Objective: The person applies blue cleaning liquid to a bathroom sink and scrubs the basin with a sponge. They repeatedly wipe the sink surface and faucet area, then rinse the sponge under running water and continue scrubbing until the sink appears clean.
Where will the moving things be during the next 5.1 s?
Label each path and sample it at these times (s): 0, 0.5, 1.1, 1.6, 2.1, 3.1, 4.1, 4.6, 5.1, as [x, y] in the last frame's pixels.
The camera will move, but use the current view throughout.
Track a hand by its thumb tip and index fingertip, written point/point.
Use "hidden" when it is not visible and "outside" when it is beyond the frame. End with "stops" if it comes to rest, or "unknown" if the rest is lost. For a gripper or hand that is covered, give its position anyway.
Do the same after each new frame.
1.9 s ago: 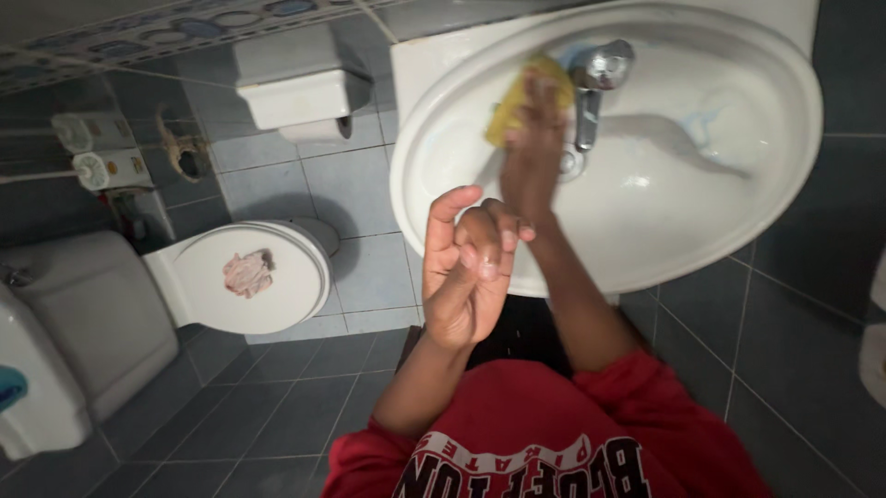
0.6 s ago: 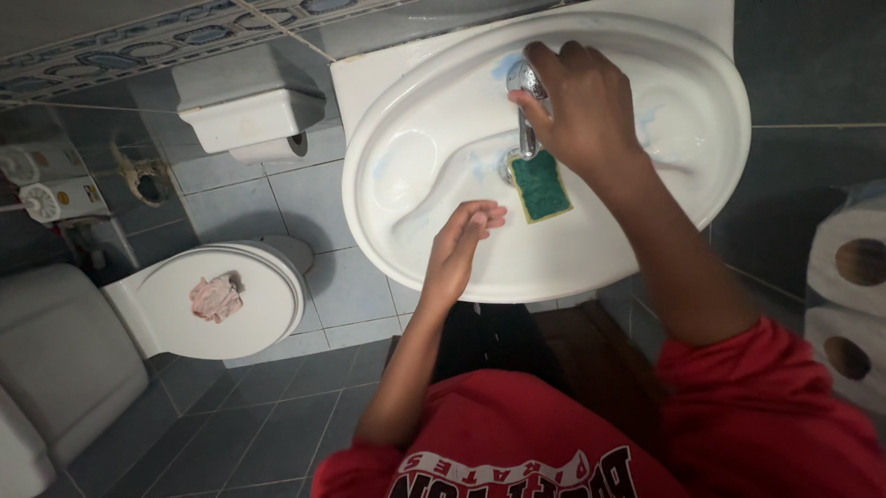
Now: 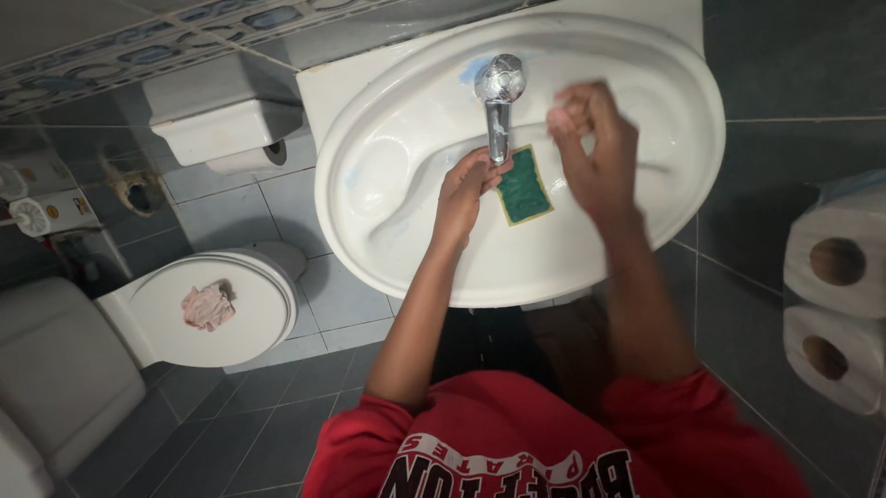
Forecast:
yellow and green sponge: [522, 187] [522, 187] [522, 187] [522, 187] [517, 172] [523, 160] [534, 176] [439, 184] [405, 243]
left hand: [483, 159]/[501, 150] [464, 156]/[486, 154] [466, 155]/[488, 147] [488, 155]/[495, 141] [490, 158]/[503, 154] [411, 222]/[417, 204] [510, 26]/[512, 60] [282, 222]/[352, 157] [316, 279]/[319, 227]
right hand: [544, 116]/[556, 97] [497, 152]/[485, 154] [491, 154]/[493, 147] [542, 182]/[527, 166] [519, 215]/[506, 181] [521, 171]/[525, 146] [509, 207]/[525, 180] [444, 215]/[438, 172] [429, 261]/[395, 232]

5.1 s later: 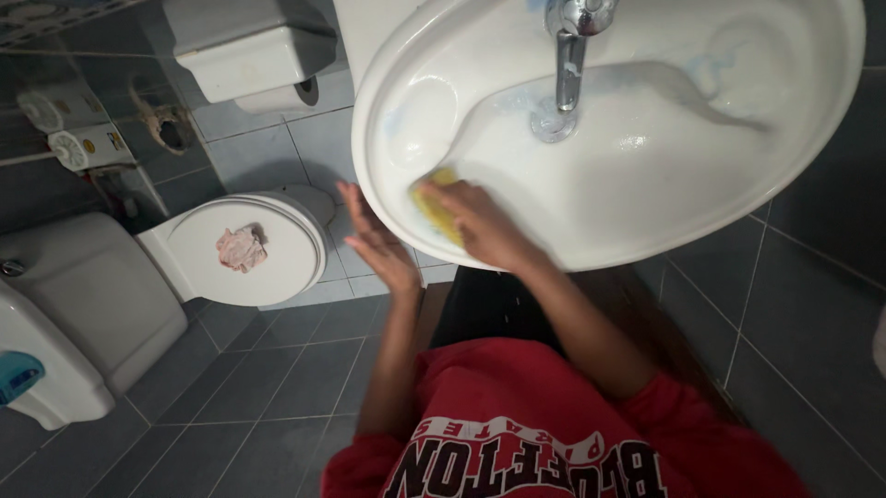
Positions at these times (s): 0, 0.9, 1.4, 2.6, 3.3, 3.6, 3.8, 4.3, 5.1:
yellow and green sponge: [440, 205] [601, 179] [563, 203] [757, 47] [742, 11] [727, 32] [762, 10] stops
left hand: [346, 240]/[349, 184] [371, 242]/[357, 189] [384, 222]/[352, 188] [388, 197]/[335, 193] [392, 202]/[331, 196] [406, 201]/[336, 193] [404, 201]/[332, 195] stops
right hand: [463, 225]/[428, 192] [591, 228]/[574, 194] [593, 253]/[574, 221] [645, 105]/[707, 42] [641, 73]/[673, 17] [653, 96]/[671, 44] [701, 135]/[781, 64] [706, 189]/[824, 74] [719, 137]/[792, 87]

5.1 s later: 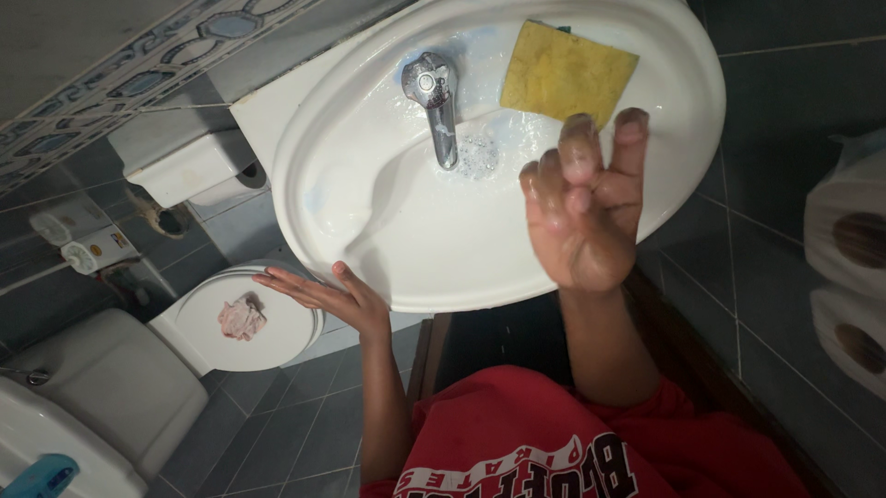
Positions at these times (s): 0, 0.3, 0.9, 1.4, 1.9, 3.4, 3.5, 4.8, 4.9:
yellow and green sponge: [568, 75] [553, 69] outside [529, 21] [550, 59] [411, 54] [474, 57] [412, 83] [416, 81]
left hand: [335, 268]/[269, 273] [329, 269]/[264, 274] [329, 268]/[264, 270] [340, 267]/[273, 271] [454, 213]/[419, 173] [323, 261]/[308, 195] [314, 266]/[301, 205] [303, 289]/[301, 225] [294, 296]/[296, 228]
right hand: [567, 191]/[616, 139] [513, 122]/[511, 67] [476, 68]/[471, 23] [515, 52]/[497, 18] [531, 123]/[513, 57] [414, 74]/[415, 52] [461, 47]/[475, 31] [354, 130]/[406, 78] [353, 123]/[400, 72]

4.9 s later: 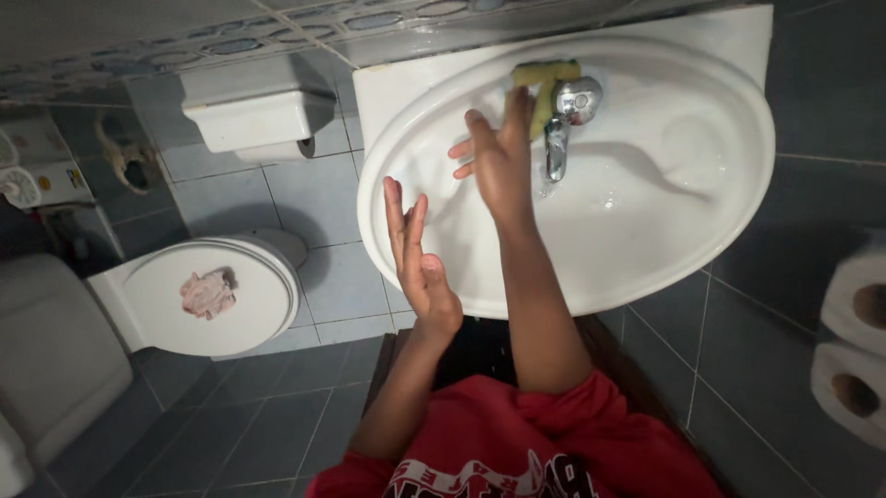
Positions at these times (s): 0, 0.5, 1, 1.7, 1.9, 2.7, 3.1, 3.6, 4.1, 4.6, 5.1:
yellow and green sponge: [543, 90] [487, 123] [534, 107] [469, 78] [383, 165] [416, 187] [414, 213] [599, 182] [592, 205] [581, 194] [626, 193]
left hand: [424, 253]/[422, 191] [394, 267]/[389, 205] [385, 279]/[381, 221] [377, 282]/[375, 222] [374, 287]/[354, 224] [369, 281]/[335, 223] [380, 293]/[339, 228] [418, 293]/[383, 230] [422, 295]/[388, 231] [422, 306]/[385, 241] [423, 309]/[387, 246]
right hand: [472, 110]/[516, 79] [453, 151]/[485, 97] [505, 129]/[490, 99] [412, 117]/[398, 90] [381, 188]/[365, 163] [388, 222]/[409, 172] [391, 274]/[396, 227] [590, 218]/[590, 175] [575, 228]/[573, 196] [575, 234]/[567, 199] [596, 232]/[604, 192]

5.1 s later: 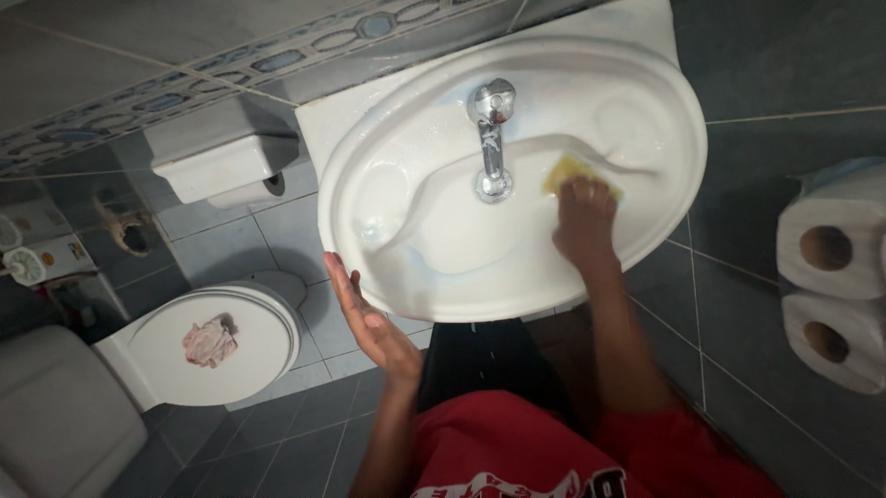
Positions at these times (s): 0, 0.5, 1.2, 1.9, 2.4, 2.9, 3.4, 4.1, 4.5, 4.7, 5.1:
yellow and green sponge: [577, 181] [533, 178] [529, 151] [532, 107] [532, 130] [550, 110] [552, 115] [569, 109] [520, 99] [544, 106] [593, 107]
left hand: [370, 316]/[333, 265] [378, 314]/[345, 262] [370, 312]/[333, 263] [369, 303]/[329, 253] [370, 304]/[330, 252] [372, 311]/[337, 257] [373, 313]/[339, 263] [380, 316]/[346, 265] [388, 315]/[355, 261] [389, 317]/[355, 261] [384, 326]/[351, 268]
right hand: [558, 223]/[557, 184] [526, 207]/[533, 163] [512, 214]/[516, 162] [521, 148]/[524, 114] [521, 156]/[518, 129] [534, 144]/[532, 116] [553, 138]/[544, 123] [557, 131]/[573, 91] [515, 140]/[510, 102] [524, 142]/[526, 99] [546, 134]/[557, 96]

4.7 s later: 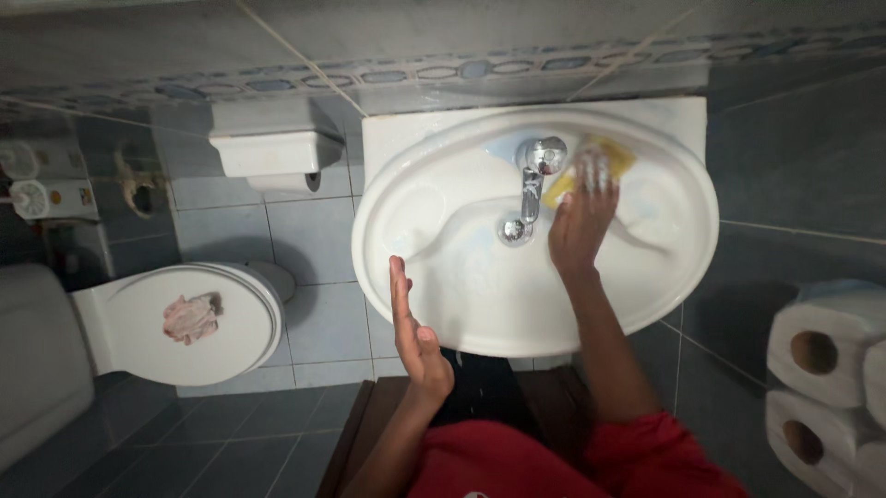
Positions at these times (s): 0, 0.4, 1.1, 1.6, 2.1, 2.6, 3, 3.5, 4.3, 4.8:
yellow and green sponge: [588, 169] [631, 180] [481, 164] [504, 148] [519, 128] [498, 184] [529, 208] [455, 271] [613, 291] [579, 305]
left hand: [421, 328]/[394, 268] [414, 336]/[389, 274] [411, 339]/[388, 274] [393, 338]/[373, 275] [394, 347]/[367, 279] [395, 359]/[371, 288] [393, 366]/[358, 299] [385, 334]/[348, 279] [372, 278]/[344, 251] [369, 284]/[344, 260]
right hand: [563, 196]/[573, 159] [582, 195]/[601, 163] [449, 200]/[476, 159] [457, 140]/[515, 132] [508, 120]/[544, 127] [467, 225]/[494, 182] [527, 248]/[535, 210] [461, 288]/[448, 260] [520, 332]/[517, 313] [539, 335]/[536, 313]

